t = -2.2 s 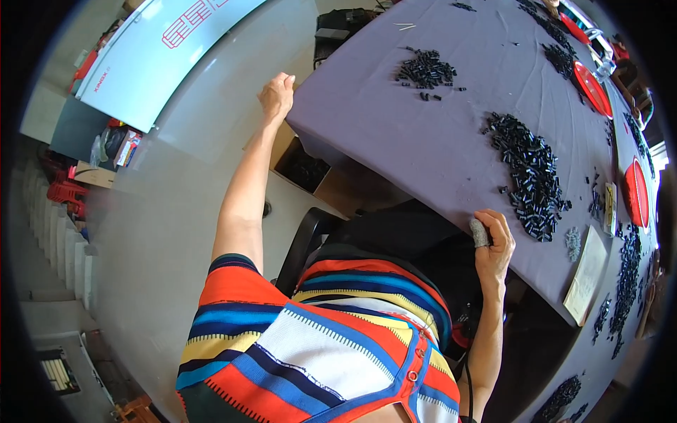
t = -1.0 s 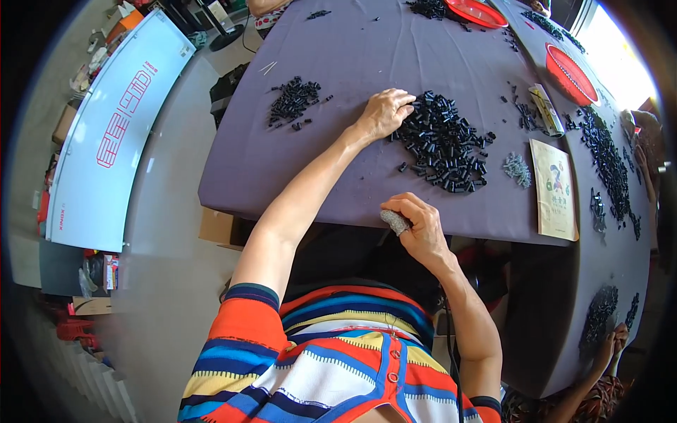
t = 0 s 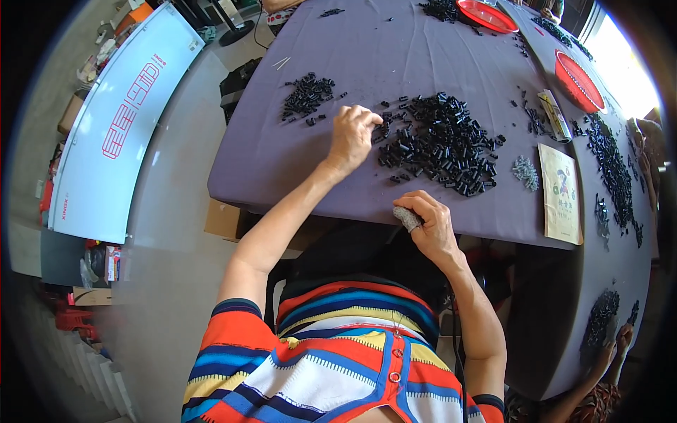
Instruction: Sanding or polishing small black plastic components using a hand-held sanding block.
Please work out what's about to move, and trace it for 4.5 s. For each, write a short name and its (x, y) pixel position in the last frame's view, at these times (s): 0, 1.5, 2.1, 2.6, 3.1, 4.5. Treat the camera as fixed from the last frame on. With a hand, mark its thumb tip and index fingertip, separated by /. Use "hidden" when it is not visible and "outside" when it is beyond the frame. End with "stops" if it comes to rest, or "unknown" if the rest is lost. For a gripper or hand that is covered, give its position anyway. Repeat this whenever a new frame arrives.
pile of black plastic parts: (442, 143) (442, 143) (442, 143) (436, 142) (439, 131) (425, 136)
left hand: (375, 124)/(382, 122) (426, 188)/(427, 184) (413, 174)/(418, 154) (400, 182)/(406, 158) (399, 185)/(397, 151) (392, 174)/(395, 152)
right hand: (411, 219)/(398, 203) (436, 194)/(437, 183) (508, 178)/(511, 177) (470, 136)/(474, 127) (409, 156)/(421, 123) (415, 149)/(408, 132)

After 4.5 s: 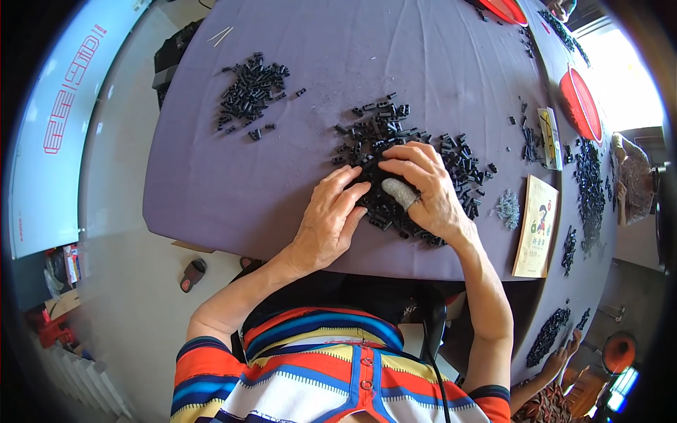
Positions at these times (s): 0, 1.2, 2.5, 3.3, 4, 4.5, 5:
pile of black plastic parts: (407, 169) (415, 186) (410, 182) stops
small black plastic part: hidden hidden (347, 126) (376, 227) (379, 241) (368, 268) (365, 262)
left hand: (360, 209)/(366, 186) (333, 142)/(348, 130) (334, 126)/(341, 123) (375, 231)/(382, 216) (379, 246)/(387, 237) (364, 273)/(375, 267) (365, 265)/(373, 257)
right hand: (393, 182)/(387, 161) (382, 184)/(375, 167) (491, 220)/(494, 206) (483, 218)/(485, 208) (398, 261)/(394, 250) (374, 267)/(381, 258) (384, 273)/(376, 267)

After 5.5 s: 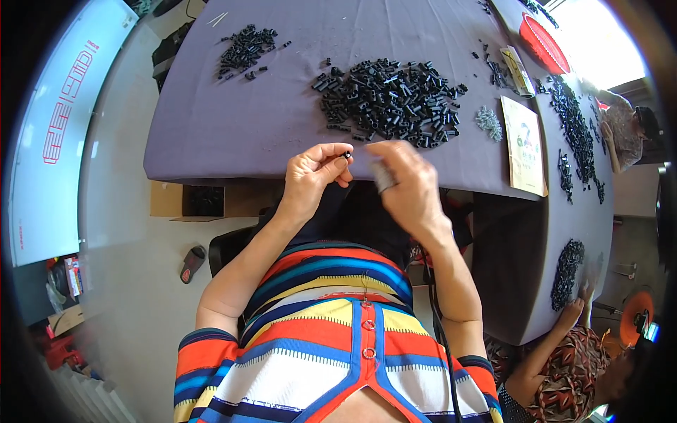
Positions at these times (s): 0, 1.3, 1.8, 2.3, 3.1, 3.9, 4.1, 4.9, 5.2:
small black plastic part: (347, 155) (348, 159) (350, 160) (352, 160) (353, 159) (409, 170) (416, 176) (404, 165) (399, 161)
left hand: (344, 159)/(350, 149) (346, 166)/(352, 151) (347, 167)/(353, 154) (350, 167)/(356, 158) (352, 163)/(357, 155) (404, 174)/(413, 167) (412, 180)/(418, 174) (398, 168)/(408, 163) (395, 166)/(404, 161)
right hand: (381, 169)/(373, 152) (446, 151)/(440, 139) (432, 135)/(418, 121) (390, 111)/(391, 89) (415, 79)/(410, 71) (408, 68)/(403, 66) (412, 65)/(404, 65) (404, 67)/(393, 59) (405, 65)/(392, 53)

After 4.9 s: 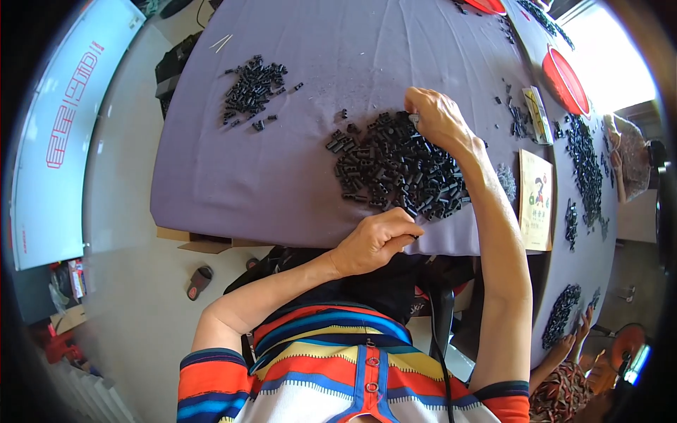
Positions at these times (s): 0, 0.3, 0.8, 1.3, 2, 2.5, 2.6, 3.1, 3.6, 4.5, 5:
small black plastic part: (416, 235) (412, 231) (407, 214) (404, 224) (410, 231) (407, 233) (407, 230) (402, 231) (403, 247) (401, 246) (379, 224)
small black plastic part: hidden hidden (425, 208) (410, 223) (414, 237) (412, 237) (410, 234) (405, 238) (404, 254) (402, 249) (380, 229)
left hand: (410, 238)/(421, 233) (407, 235)/(417, 231) (401, 215)/(406, 203) (400, 222)/(408, 211) (398, 228)/(405, 207) (396, 229)/(400, 213) (396, 226)/(400, 209) (392, 223)/(392, 197) (391, 232)/(391, 205) (384, 238)/(386, 210) (364, 213)/(371, 202)
right hand: (424, 116)/(413, 107) (426, 115)/(413, 100) (423, 213)/(424, 199) (421, 232)/(416, 217) (414, 237)/(417, 229) (413, 241)/(416, 233) (411, 238)/(414, 230) (396, 236)/(411, 214) (387, 259)/(392, 231) (386, 248)/(392, 234) (477, 200)/(481, 191)

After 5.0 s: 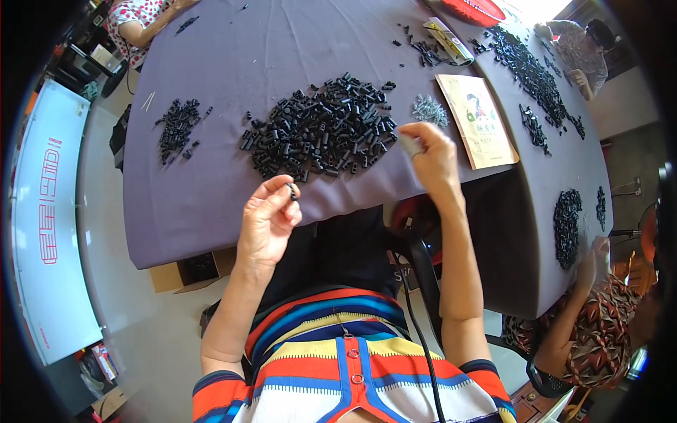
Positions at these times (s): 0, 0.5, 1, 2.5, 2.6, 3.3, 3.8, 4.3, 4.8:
small black plastic part: (292, 191) hidden hidden hidden hidden (233, 191) stops
small black plastic part: (294, 196) hidden hidden hidden hidden (232, 195) stops
small black plastic part: hidden hidden hidden (252, 140) (250, 140) (291, 174) (306, 182) (299, 190) (267, 190)
left hand: (283, 189)/(287, 177) (247, 188)/(246, 180) (235, 189)/(232, 180) (250, 145)/(246, 142) (248, 145)/(246, 142) (289, 176)/(288, 164) (299, 184)/(301, 173) (292, 194)/(295, 185) (259, 193)/(260, 182)
right hand: (404, 138)/(403, 127) (438, 128)/(428, 120) (432, 125)/(426, 117) (369, 162)/(356, 148) (363, 167)/(350, 153) (329, 195)/(310, 181) (323, 196)/(311, 183) (314, 199)/(301, 185) (258, 107)/(258, 104)

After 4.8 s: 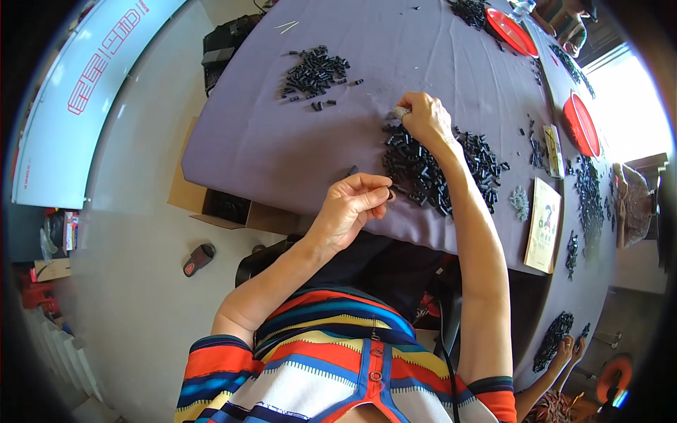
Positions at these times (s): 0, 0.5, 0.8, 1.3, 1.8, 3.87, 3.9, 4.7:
small black plastic part: (390, 194) (378, 181) (389, 186) (422, 212) (424, 216) (421, 232) (420, 232) (421, 239)
small black plastic part: hidden hidden (415, 179) (430, 224) (429, 226) (422, 239) stops
left hand: (381, 191)/(387, 182) (368, 178)/(375, 168) (381, 181)/(387, 172) (415, 205)/(419, 196) (418, 209)/(421, 200) (420, 233)/(425, 207) (420, 233)/(425, 207) (414, 237)/(423, 208)
right hand: (402, 111)/(401, 107) (409, 103)/(402, 93) (417, 190)/(418, 172) (435, 237)/(440, 224) (433, 235)/(441, 228) (402, 253)/(419, 229) stops

